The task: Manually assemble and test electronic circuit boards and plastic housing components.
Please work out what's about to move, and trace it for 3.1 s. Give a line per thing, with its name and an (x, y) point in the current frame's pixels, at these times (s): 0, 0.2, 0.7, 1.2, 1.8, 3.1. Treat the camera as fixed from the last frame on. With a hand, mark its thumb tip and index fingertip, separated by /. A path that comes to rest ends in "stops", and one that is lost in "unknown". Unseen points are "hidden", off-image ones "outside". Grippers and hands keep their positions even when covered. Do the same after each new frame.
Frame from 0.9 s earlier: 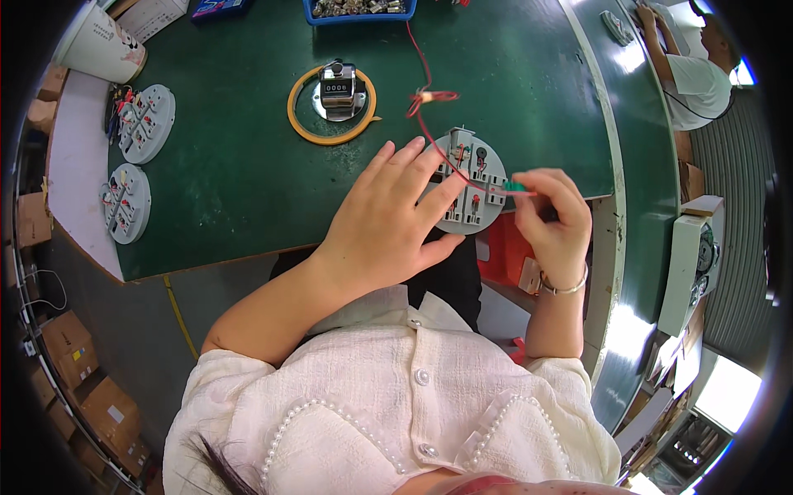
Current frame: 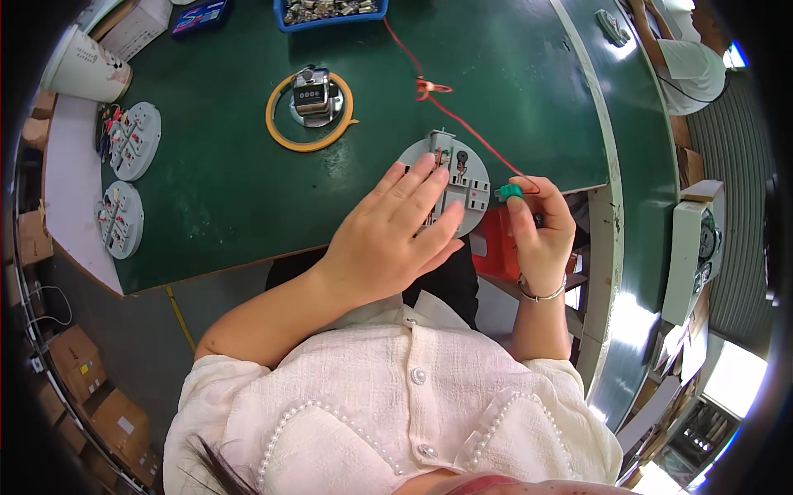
round grey socket circuit board: (445, 187) (447, 188) (448, 180) (471, 181) (636, 192) (615, 253)
green test plug with red wire: (508, 193) (493, 194) (450, 213) (372, 144) (369, 174) (321, 197)
left hand: (453, 242)/(465, 201) (451, 240)/(463, 199) (446, 248)/(453, 190) (365, 146)/(340, 69) (336, 199)/(348, 161) (308, 230)/(312, 212)
right hand: (505, 201)/(508, 180) (492, 200)/(493, 180) (458, 220)/(465, 195) (500, 224)/(504, 186) (633, 194)/(648, 190) (702, 217)/(700, 228)

